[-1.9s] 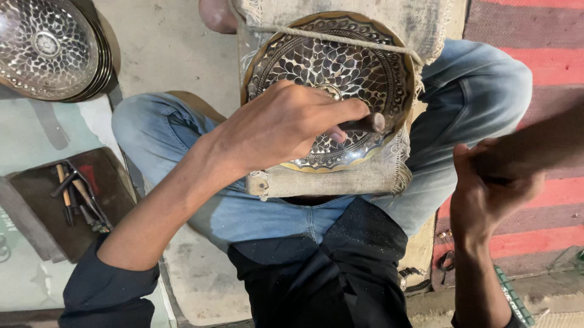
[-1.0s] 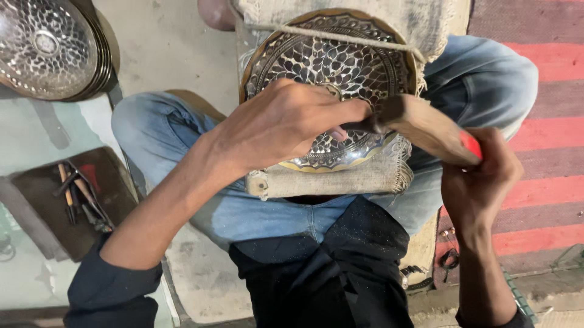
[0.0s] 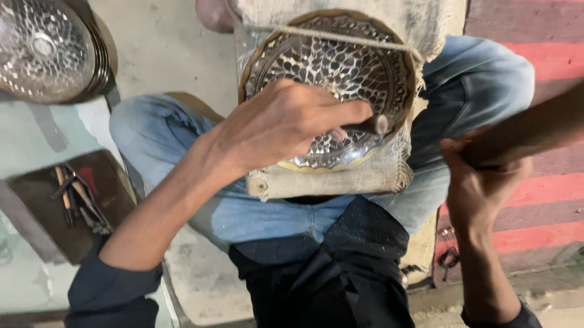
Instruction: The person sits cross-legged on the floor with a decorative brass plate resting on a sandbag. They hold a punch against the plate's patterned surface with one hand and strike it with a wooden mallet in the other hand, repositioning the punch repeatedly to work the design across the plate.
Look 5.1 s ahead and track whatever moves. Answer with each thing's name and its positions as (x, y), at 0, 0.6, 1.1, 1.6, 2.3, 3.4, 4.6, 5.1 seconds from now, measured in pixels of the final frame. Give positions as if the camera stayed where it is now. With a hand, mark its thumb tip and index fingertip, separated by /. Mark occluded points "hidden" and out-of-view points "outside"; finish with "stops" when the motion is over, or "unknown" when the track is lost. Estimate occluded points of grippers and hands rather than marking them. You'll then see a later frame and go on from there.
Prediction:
dark metal punch: (366, 124) (275, 115) (306, 122) (305, 120) (304, 120) (304, 115) (352, 153) (356, 150)
wooden mallet stick with red tape: (529, 129) (548, 119) (523, 36) (449, 61) (420, 76) (528, 40) (467, 171) (463, 185)
left hand: (332, 110)/(369, 114) (299, 128)/(281, 115) (301, 130)/(303, 103) (302, 127)/(302, 101) (296, 130)/(301, 101) (298, 124)/(303, 100) (308, 135)/(361, 142) (318, 128)/(374, 140)
right hand: (452, 150)/(467, 147) (543, 118)/(557, 95) (513, 88)/(521, 68) (477, 64)/(477, 33) (469, 83)/(453, 50) (478, 81)/(491, 69) (406, 211)/(435, 187) (399, 205)/(434, 190)

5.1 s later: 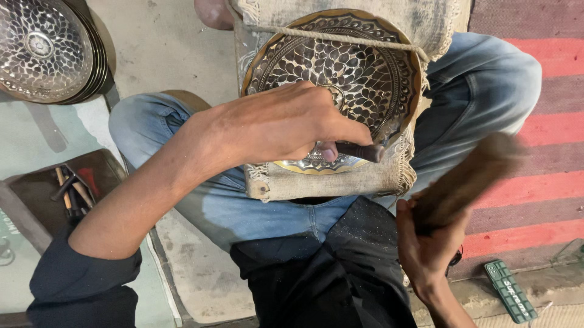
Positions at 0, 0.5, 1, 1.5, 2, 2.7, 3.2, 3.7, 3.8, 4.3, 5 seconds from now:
wooden mallet stick with red tape: (465, 184) (496, 183) (411, 173) (474, 189) (406, 173) (495, 201) (456, 167) (522, 192) (490, 174) (426, 165) (498, 180)
left hand: (319, 128)/(376, 140) (310, 130)/(367, 136) (308, 128)/(364, 137) (309, 126)/(362, 133) (312, 127)/(354, 132) (319, 120)/(375, 134) (305, 129)/(357, 136) (307, 124)/(357, 132) (306, 129)/(353, 139) (307, 126)/(352, 138) (312, 124)/(361, 138)
right hand: (400, 204)/(436, 189) (416, 205)/(446, 200) (409, 204)/(430, 188) (406, 202)/(434, 194) (401, 204)/(422, 196) (407, 202)/(424, 201) (407, 202)/(434, 194) (424, 200)/(455, 197) (422, 200)/(455, 193) (413, 197)/(437, 185) (406, 197)/(433, 187)

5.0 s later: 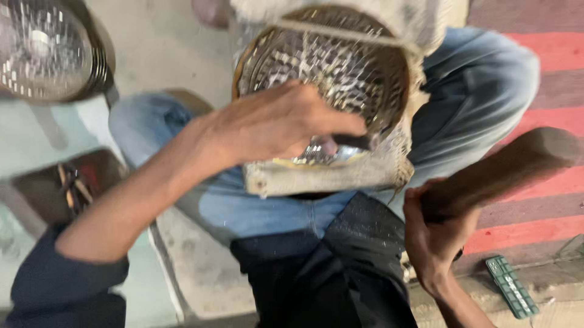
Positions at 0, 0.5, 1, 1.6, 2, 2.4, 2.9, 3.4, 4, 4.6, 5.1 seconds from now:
dark metal punch: (350, 140) (348, 142) (353, 119) (340, 121) (342, 128) (339, 126) (340, 126) (342, 127) (345, 128) (326, 100) (326, 109)
wooden mallet stick with red tape: (497, 175) (417, 168) (484, 169) (530, 128) (534, 138) (484, 114) (488, 109) (450, 124) (414, 125) (539, 95) (553, 55)
left hand: (310, 120)/(359, 134) (310, 120)/(360, 135) (316, 105)/(378, 115) (306, 126)/(346, 117) (300, 124)/(343, 119) (299, 125)/(344, 119) (307, 125)/(345, 115) (300, 122)/(343, 119) (300, 122)/(343, 124) (314, 108)/(335, 86) (307, 121)/(328, 93)
right hand: (405, 193)/(432, 183) (404, 195)/(425, 183) (418, 190)/(454, 178) (452, 167)/(488, 140) (451, 149)/(502, 123) (444, 147)/(484, 112) (442, 134)/(466, 118) (432, 142)/(450, 121) (426, 141)/(448, 116) (456, 133)/(500, 89) (478, 88)/(506, 72)

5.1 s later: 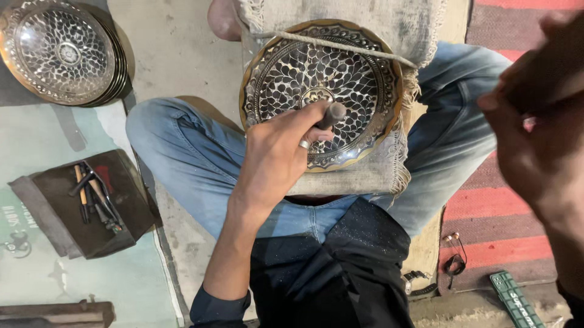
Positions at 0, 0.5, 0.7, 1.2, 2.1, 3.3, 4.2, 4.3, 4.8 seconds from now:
dark metal punch: (329, 118) (331, 119) (332, 119) (327, 122) (332, 121) (308, 117) (316, 118) stops
wooden mallet stick with red tape: (547, 71) (446, 76) (535, 51) (408, 100) (430, 94) (529, 45) (479, 35) (437, 58) (460, 39)
left hand: (311, 129)/(331, 102) (313, 125)/(334, 104) (310, 130)/(329, 102) (308, 127)/(326, 105) (308, 125)/(328, 105) (314, 128)/(315, 108) stops
right hand: (477, 101)/(503, 86) (481, 97)/(495, 56) (474, 89)/(497, 56) (467, 105)/(468, 80) (460, 107)/(453, 84) (481, 90)/(520, 47) (479, 72)/(493, 40) (484, 74)/(500, 43) (478, 59)/(465, 36)

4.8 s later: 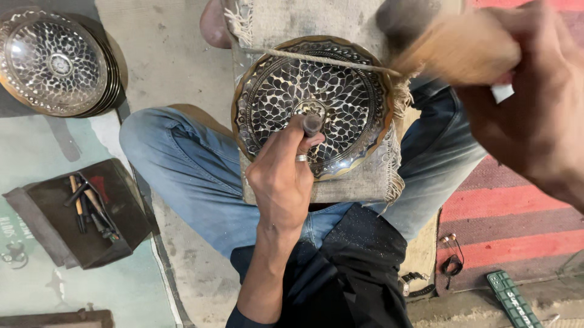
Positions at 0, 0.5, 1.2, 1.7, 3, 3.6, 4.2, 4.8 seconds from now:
dark metal punch: (311, 127) (312, 127) (313, 129) (314, 126) (347, 124) (330, 120) stops
wooden mallet stick with red tape: (452, 46) (402, 86) (394, 93) (385, 92) (424, 108) (490, 62) (506, 44) (474, 66)
left hand: (297, 141)/(309, 114) (299, 141)/(306, 113) (298, 141)/(305, 113) (302, 136)/(310, 109) (318, 117)/(348, 116) (321, 127)/(330, 102) (317, 125)/(329, 104) (313, 128)/(328, 102)
right hand: (469, 65)/(456, 43) (462, 83)/(457, 43) (457, 82)/(458, 49) (455, 83)/(448, 76) (473, 126)/(482, 96) (509, 88)/(539, 53) (484, 80)/(506, 57) (481, 60)/(472, 49)

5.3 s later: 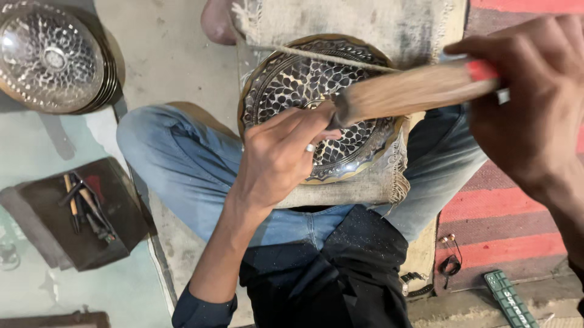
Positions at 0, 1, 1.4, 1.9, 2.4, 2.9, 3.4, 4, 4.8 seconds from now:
dark metal punch: (335, 122) (341, 116) (109, 148) (109, 177) (122, 213) (271, 155) (279, 152) (281, 154) (283, 158)
wooden mallet stick with red tape: (418, 89) (435, 81) (549, 104) (552, 119) (521, 140) (522, 118) (403, 88) (346, 113) (344, 118)
left hand: (318, 124)/(332, 101) (315, 119)/(338, 102) (143, 144)/(102, 145) (152, 181)/(117, 183) (142, 192)/(125, 163) (285, 167)/(270, 157) (283, 161)/(277, 147) (286, 157)/(280, 142) (284, 175)/(285, 153)
right hand: (473, 75)/(468, 58) (459, 92)/(467, 77) (514, 110)/(539, 83) (526, 114)/(529, 107) (528, 122)/(535, 111) (550, 95)/(549, 79) (473, 93)/(462, 35) (440, 82)/(403, 45) (435, 108)/(411, 55)

